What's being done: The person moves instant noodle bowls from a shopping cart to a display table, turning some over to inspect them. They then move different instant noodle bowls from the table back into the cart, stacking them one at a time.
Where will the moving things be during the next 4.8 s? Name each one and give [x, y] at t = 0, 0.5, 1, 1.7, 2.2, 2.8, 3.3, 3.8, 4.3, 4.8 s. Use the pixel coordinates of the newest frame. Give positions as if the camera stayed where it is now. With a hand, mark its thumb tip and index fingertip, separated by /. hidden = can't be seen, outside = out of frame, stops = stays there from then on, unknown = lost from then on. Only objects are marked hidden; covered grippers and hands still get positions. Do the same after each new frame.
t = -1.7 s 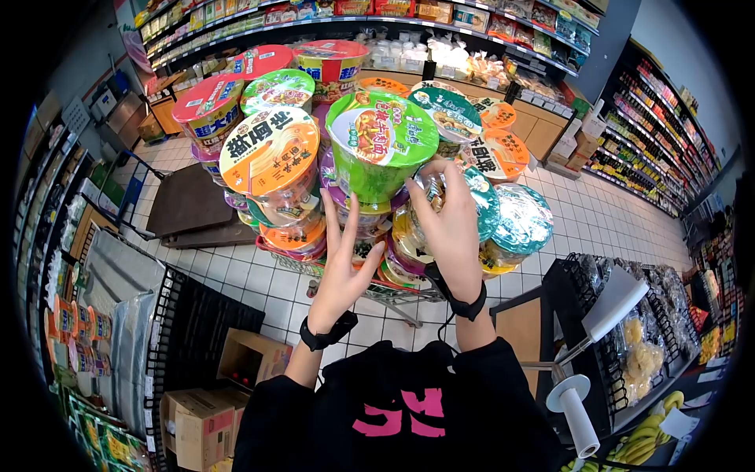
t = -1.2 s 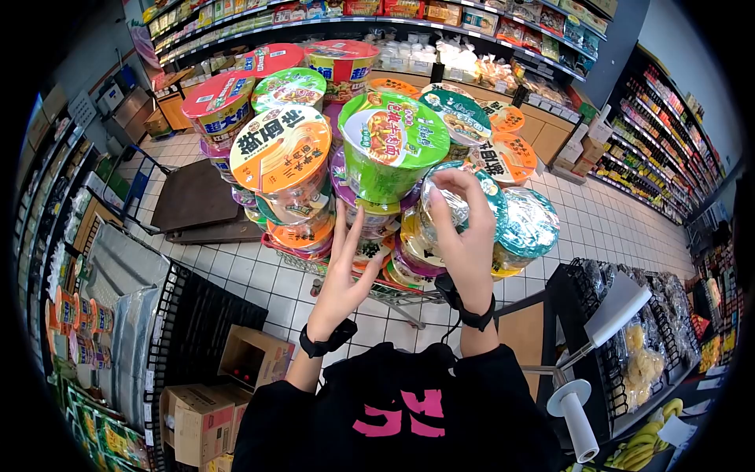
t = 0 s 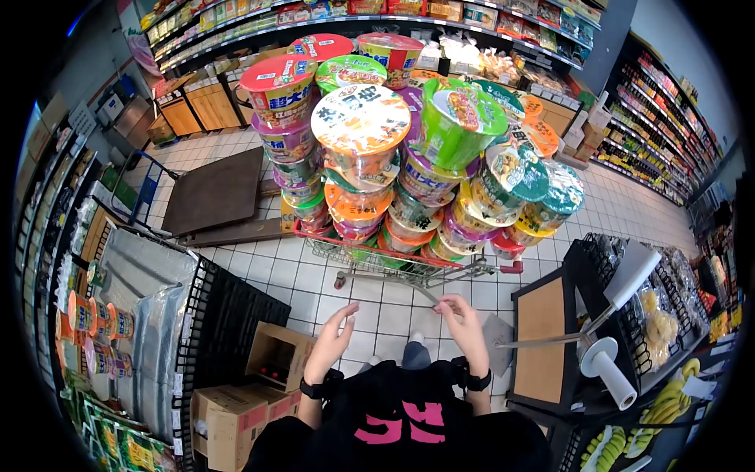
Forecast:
left hand: [353, 317]/[356, 302] [361, 363]/[368, 348] [336, 395]/[337, 379] [336, 469]/[331, 457] outside/[288, 471] outside outside [172, 463]/[169, 456] [130, 423]/[125, 416] [109, 386]/[103, 380]
right hand: [442, 304]/[440, 297] [422, 363]/[422, 358] [364, 376]/[364, 369] [345, 448]/[344, 442] [303, 459]/[303, 453] outside [223, 465]/[224, 460] [168, 418]/[169, 414] [124, 388]/[115, 363] [102, 370]/[94, 341]

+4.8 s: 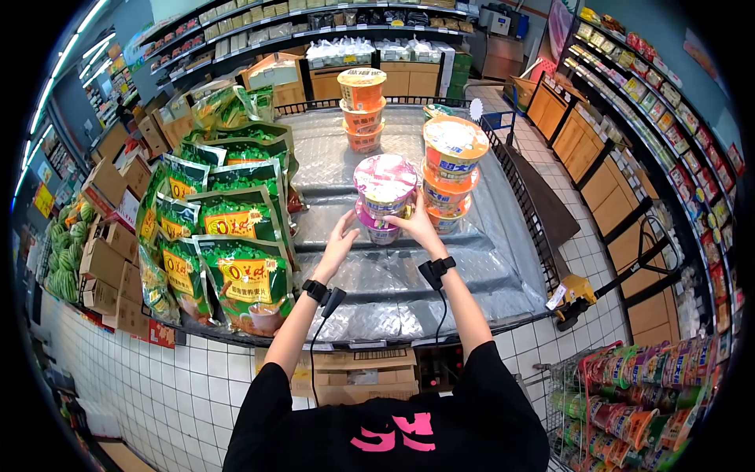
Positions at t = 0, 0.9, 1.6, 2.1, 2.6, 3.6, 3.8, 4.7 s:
purple instant noodle bowl: [386, 186] [386, 206] [399, 345] [382, 454] outside outside outside hidden
left hand: [358, 228]/[353, 206] [363, 245]/[352, 204] [350, 395]/[335, 337] [334, 471]/[329, 434] outside outside outside unknown
right hand: [385, 215]/[413, 179] [382, 239]/[414, 191] [391, 391]/[427, 335] outside/[412, 449] outside outside outside unknown

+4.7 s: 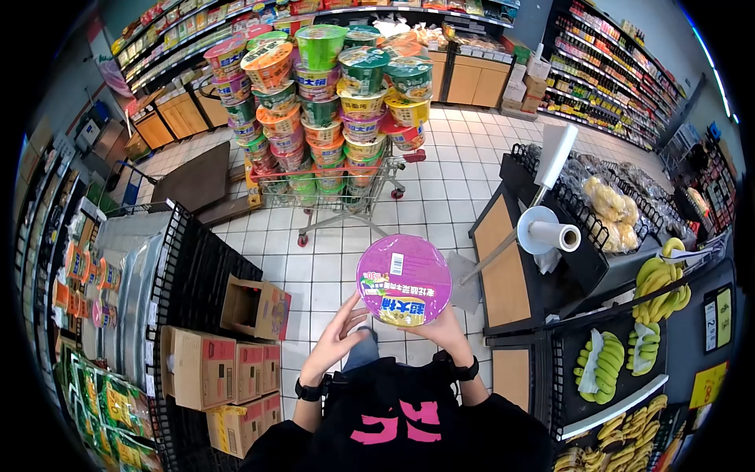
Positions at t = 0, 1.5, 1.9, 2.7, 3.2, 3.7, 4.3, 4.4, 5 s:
purple instant noodle bowl: [403, 282] [426, 54] [417, 44] stops
left hand: [364, 335]/[359, 292] [400, 91]/[396, 65] [405, 81]/[396, 58] [406, 82]/[393, 64] [395, 98]/[387, 82] [347, 140]/[342, 125] [263, 253]/[250, 240] [255, 269]/[242, 258] [212, 320]/[197, 315]
right hand: [399, 326]/[415, 280] [426, 81]/[445, 62] [423, 62]/[437, 42] [423, 63]/[437, 40] [433, 63]/[427, 54] [352, 130]/[349, 125] [258, 241]/[256, 237] [250, 258]/[248, 254] [202, 313]/[202, 310]

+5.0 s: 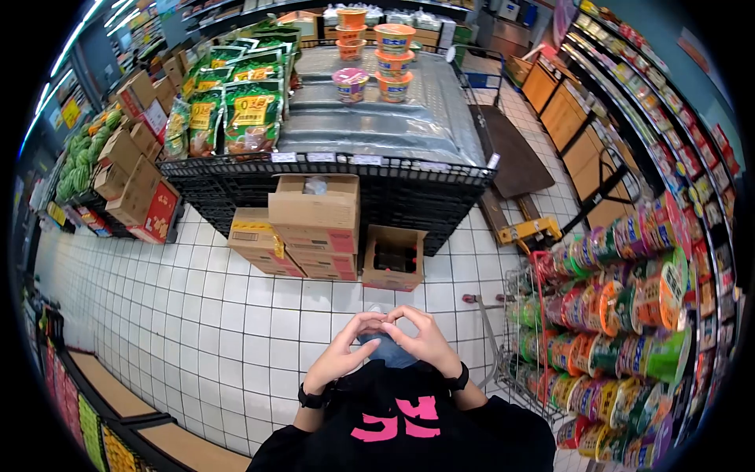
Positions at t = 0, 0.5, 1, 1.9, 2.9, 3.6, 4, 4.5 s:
orange instant noodle bowl: [394, 39] [394, 39] [394, 39] [394, 39] [393, 33] [442, 37] [502, 99] [557, 257]
left hand: [379, 342]/[382, 314] [354, 218]/[358, 197] [360, 172]/[368, 163] [350, 57]/[356, 54] [375, 50]/[377, 36] [399, 53]/[413, 31] [441, 101]/[473, 81] [487, 219]/[537, 204]
right hand: [386, 325]/[390, 320] [360, 205]/[364, 203] [375, 167]/[374, 168] [387, 70]/[404, 63] [384, 47]/[411, 34] [418, 61]/[463, 47] [464, 124]/[514, 120] [495, 270]/[569, 294]

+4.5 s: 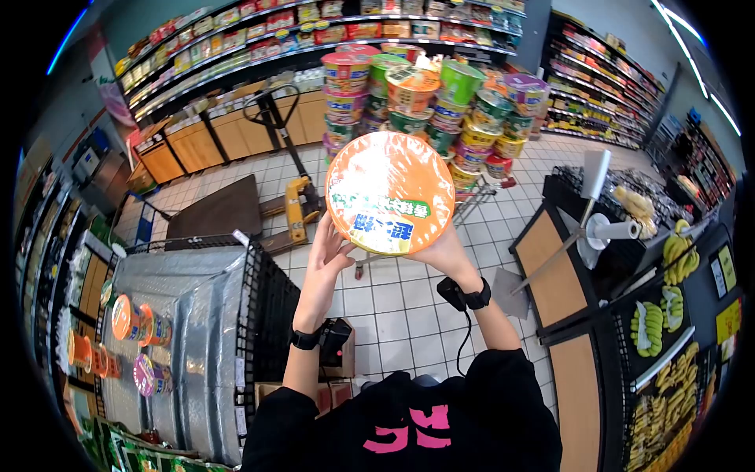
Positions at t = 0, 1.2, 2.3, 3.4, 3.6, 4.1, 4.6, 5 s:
orange instant noodle bowl: [390, 195] [560, 209] [566, 151] [570, 110] [563, 103] [530, 83] [505, 71] [503, 69]
left hand: [350, 259]/[335, 205] [524, 234]/[529, 208] [545, 168]/[547, 145] [563, 131]/[556, 111] [559, 124]/[548, 106] [541, 104]/[522, 92] [530, 95]/[508, 89] [527, 92]/[507, 92]
right hand: [395, 253]/[417, 185] [551, 243]/[559, 220] [558, 187]/[561, 179] [570, 137]/[565, 130] [564, 129]/[558, 123] [536, 107]/[523, 102] [513, 93]/[495, 88] [511, 80]/[487, 71]

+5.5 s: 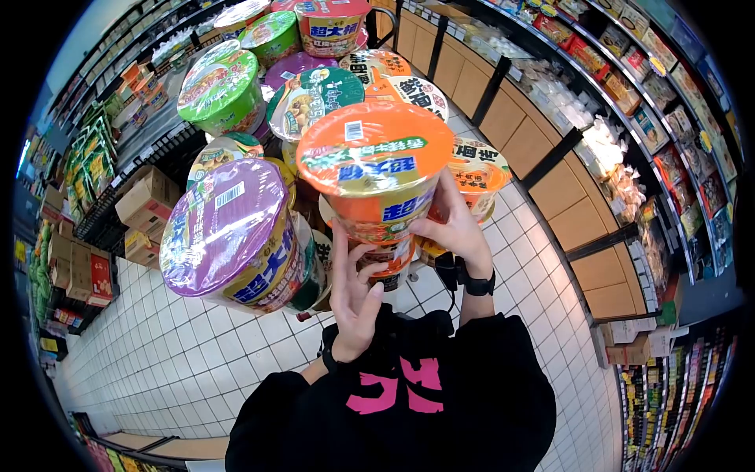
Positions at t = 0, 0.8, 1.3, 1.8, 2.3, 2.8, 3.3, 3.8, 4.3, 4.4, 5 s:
orange instant noodle bowl: [375, 169] [373, 151] stops
left hand: [378, 283]/[338, 226] [384, 291]/[357, 258] [332, 352]/[333, 341] [226, 339]/[219, 322] [154, 324]/[150, 310] [137, 346]/[133, 335] [125, 330]/[124, 321] [104, 271]/[105, 263] [116, 220]/[119, 213] [121, 210]/[125, 204] [125, 182]/[130, 181]
right hand: [406, 224]/[422, 148] [437, 230]/[456, 165] [368, 365]/[346, 356] [245, 371]/[235, 355] [179, 340]/[173, 332] [147, 331]/[145, 326] [132, 305]/[131, 302] [115, 250]/[115, 247] [128, 205]/[131, 201] [133, 198]/[137, 194] [135, 194]/[139, 190]

